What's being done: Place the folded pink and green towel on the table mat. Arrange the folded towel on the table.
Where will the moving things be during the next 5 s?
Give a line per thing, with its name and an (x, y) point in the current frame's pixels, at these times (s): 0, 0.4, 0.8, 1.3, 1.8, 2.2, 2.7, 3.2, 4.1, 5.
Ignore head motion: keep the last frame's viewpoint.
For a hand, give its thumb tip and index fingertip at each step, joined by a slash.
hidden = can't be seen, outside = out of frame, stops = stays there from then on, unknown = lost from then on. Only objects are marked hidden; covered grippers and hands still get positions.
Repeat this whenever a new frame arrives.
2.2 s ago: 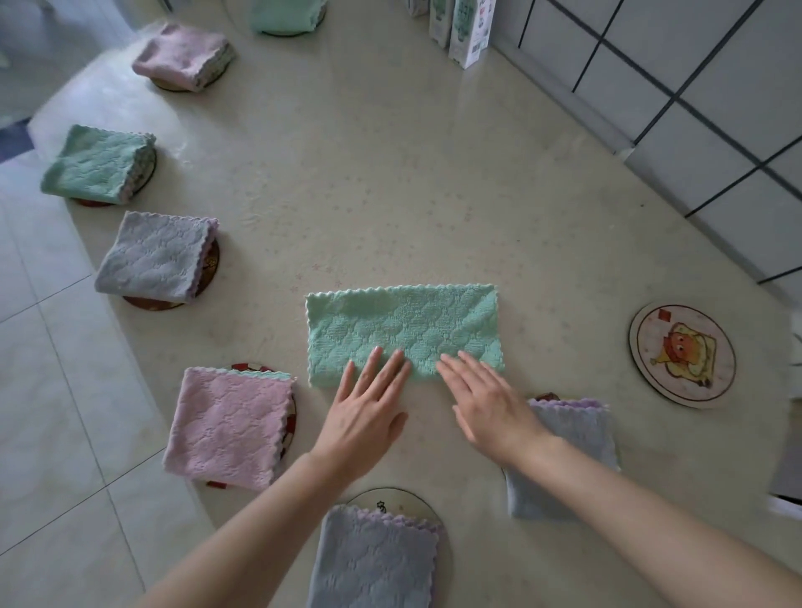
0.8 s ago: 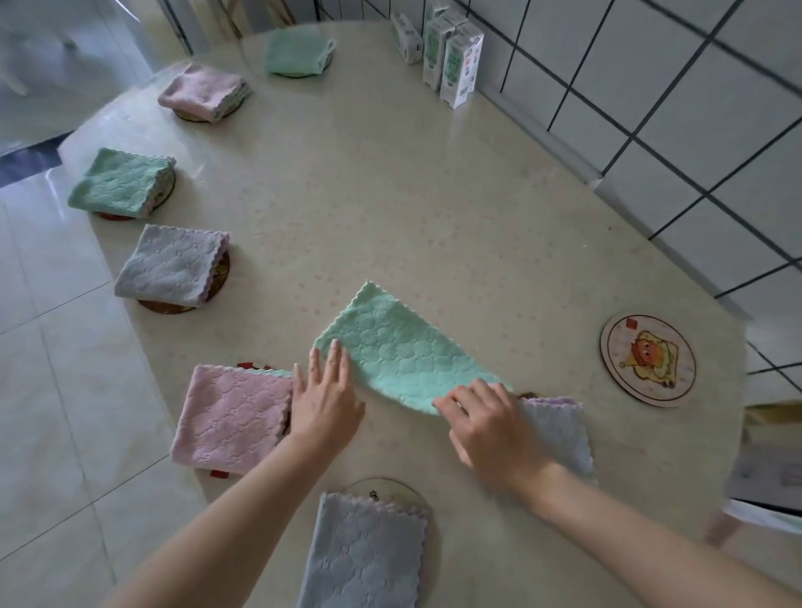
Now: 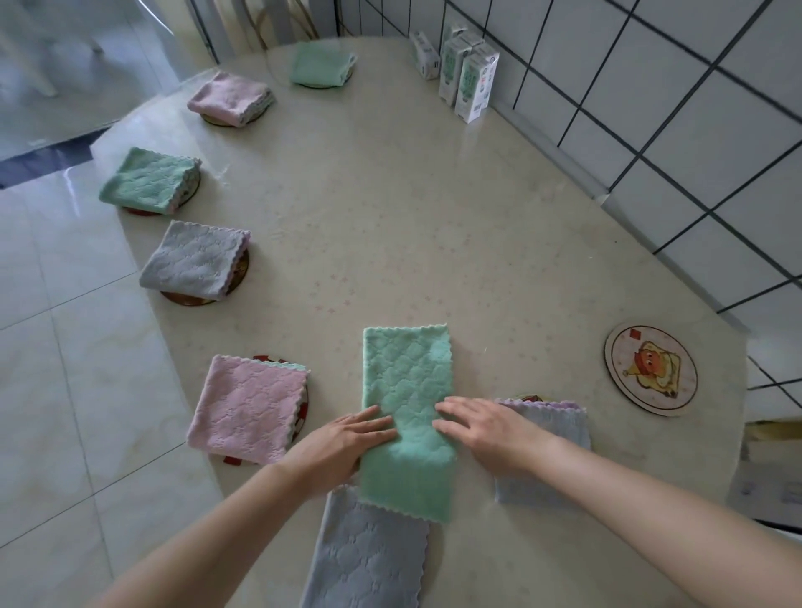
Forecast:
green towel: (409, 420) (408, 388) (407, 375) (403, 373) (403, 375) (406, 378) (421, 405) (599, 371) (653, 365) (659, 368)
left hand: (371, 451)/(400, 424) (359, 399)/(369, 402) (373, 369)/(372, 387) (371, 365)/(360, 376) (375, 406)/(358, 384) (389, 386)/(373, 403) (403, 403)/(405, 401) (569, 348)/(559, 335) (634, 319)/(626, 311) (603, 336)/(611, 334)
right hand: (477, 451)/(442, 427) (444, 431)/(430, 401) (442, 370)/(461, 383) (441, 363)/(455, 380) (445, 399)/(459, 369) (438, 389)/(466, 388) (460, 420)/(471, 407) (646, 402)/(661, 378) (691, 400)/(686, 416) (720, 384)/(718, 387)

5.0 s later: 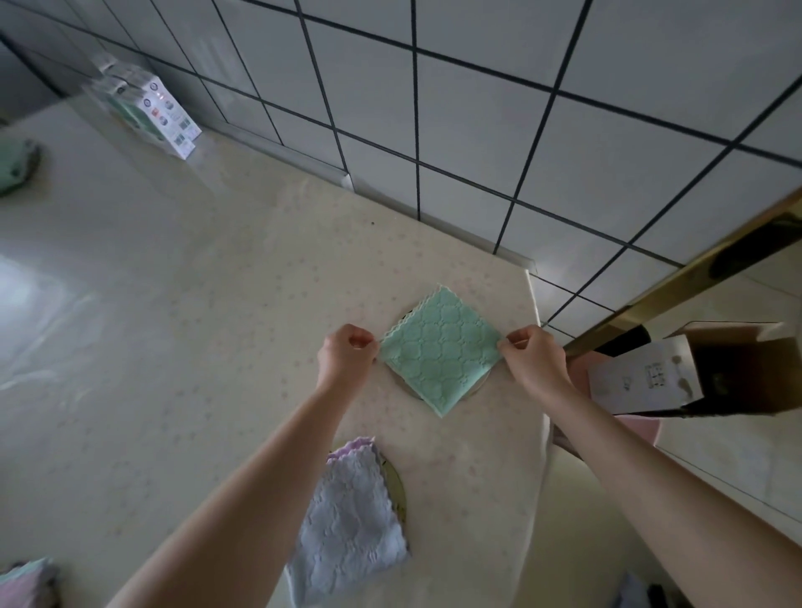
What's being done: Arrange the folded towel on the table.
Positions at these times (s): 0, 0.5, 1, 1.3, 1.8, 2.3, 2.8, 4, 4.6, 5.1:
pink towel with green edge: (25, 587) (25, 587) (25, 587) (25, 587) (25, 587) (25, 587) (25, 587) (25, 587) (25, 587) outside
left hand: (370, 345)/(375, 341) (282, 496)/(287, 480) (296, 572)/(291, 569) (327, 588)/(321, 588) (310, 578)/(308, 576) outside outside outside outside outside
right hand: (502, 338)/(507, 337) (428, 460)/(425, 458) (382, 487)/(386, 479) (381, 475)/(381, 466) (390, 475)/(390, 460) outside/(305, 595) outside outside outside outside

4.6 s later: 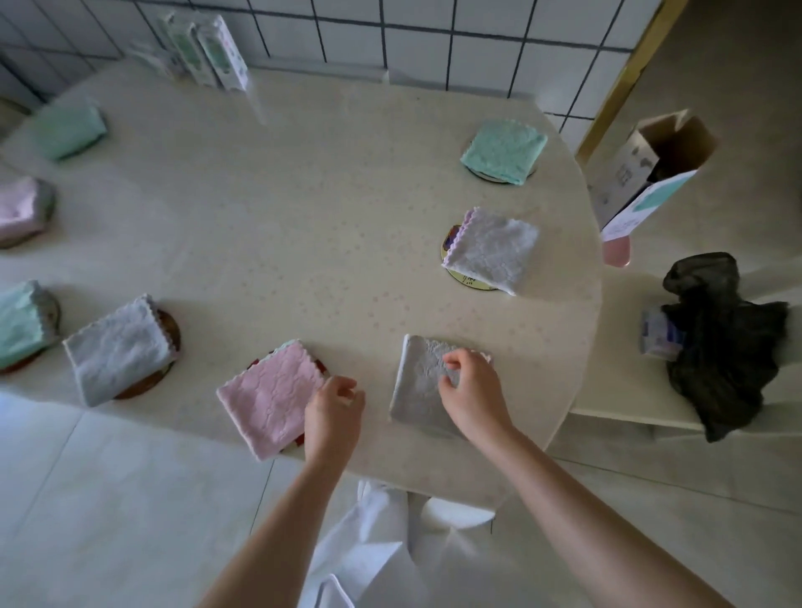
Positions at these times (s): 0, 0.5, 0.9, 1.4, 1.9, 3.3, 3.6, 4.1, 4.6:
pink towel with green edge: (271, 397) (280, 398) (279, 397) (279, 391) (282, 404) (306, 401) stops
left hand: (358, 392)/(355, 385) (245, 427)/(236, 419) (239, 426)/(248, 434) (234, 393)/(234, 382) (227, 394)/(222, 386) (86, 371)/(90, 372) (78, 341)/(88, 340) (83, 347)/(79, 341) outside/(0, 338)
right hand: (446, 374)/(445, 361) (326, 390)/(331, 378) (310, 383)/(318, 388) (302, 400)/(300, 402) (320, 421)/(325, 417) (161, 345)/(170, 345) (158, 364)/(160, 365) (158, 373)/(167, 369) (128, 297)/(138, 289)

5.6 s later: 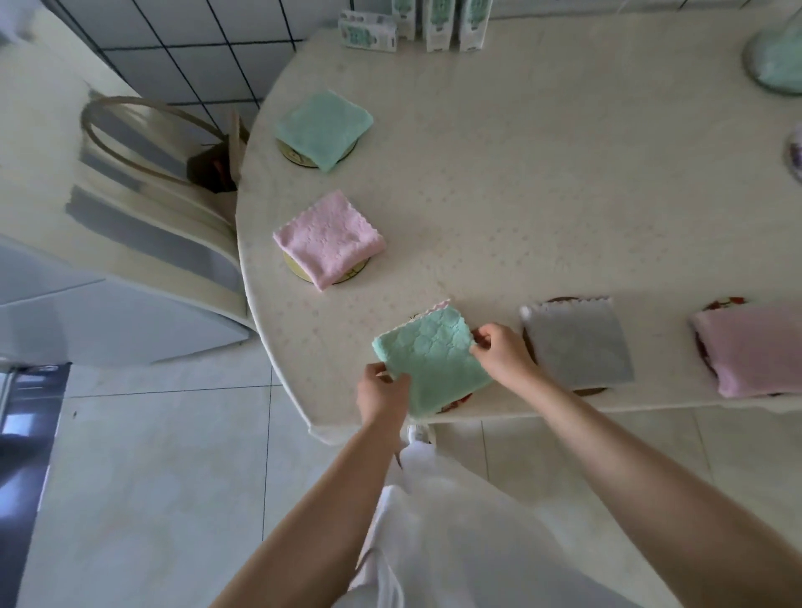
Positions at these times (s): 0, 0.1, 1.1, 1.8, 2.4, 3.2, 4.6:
pink towel with green edge: (328, 239) (328, 239) (328, 239) (323, 238) (327, 237) (322, 234) (308, 214)
left hand: (402, 376)/(392, 366) (397, 367)/(389, 354) (364, 343)/(362, 333) (277, 274)/(278, 270) (298, 245)/(295, 243) (302, 208)/(301, 201) (309, 135)/(309, 141)
right hand: (471, 346)/(474, 339) (474, 353)/(477, 346) (453, 303)/(450, 289) (365, 245)/(369, 243) (366, 234)/(371, 238) (362, 270)/(365, 267) (353, 119)/(372, 131)

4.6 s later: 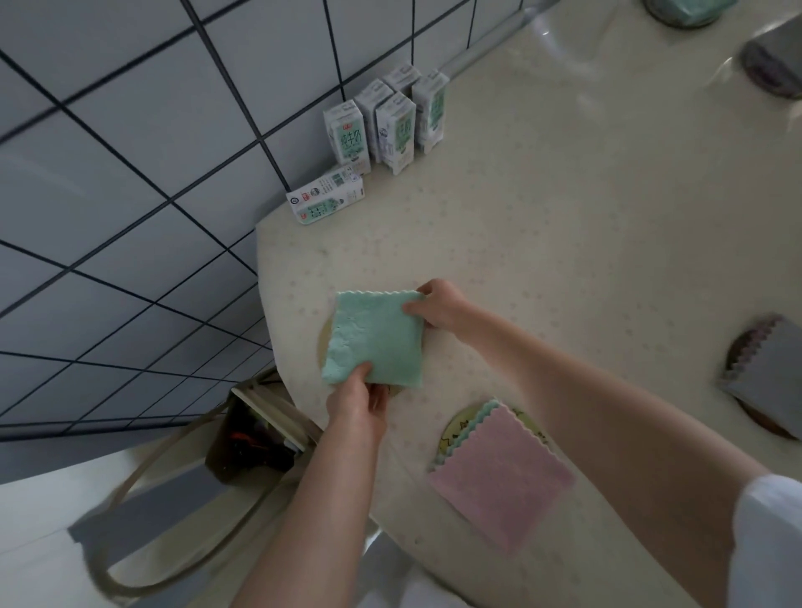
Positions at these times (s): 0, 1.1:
left hand: (376, 362)/(368, 362) (337, 370)/(315, 370)
right hand: (403, 307)/(418, 299) (425, 340)/(427, 336)

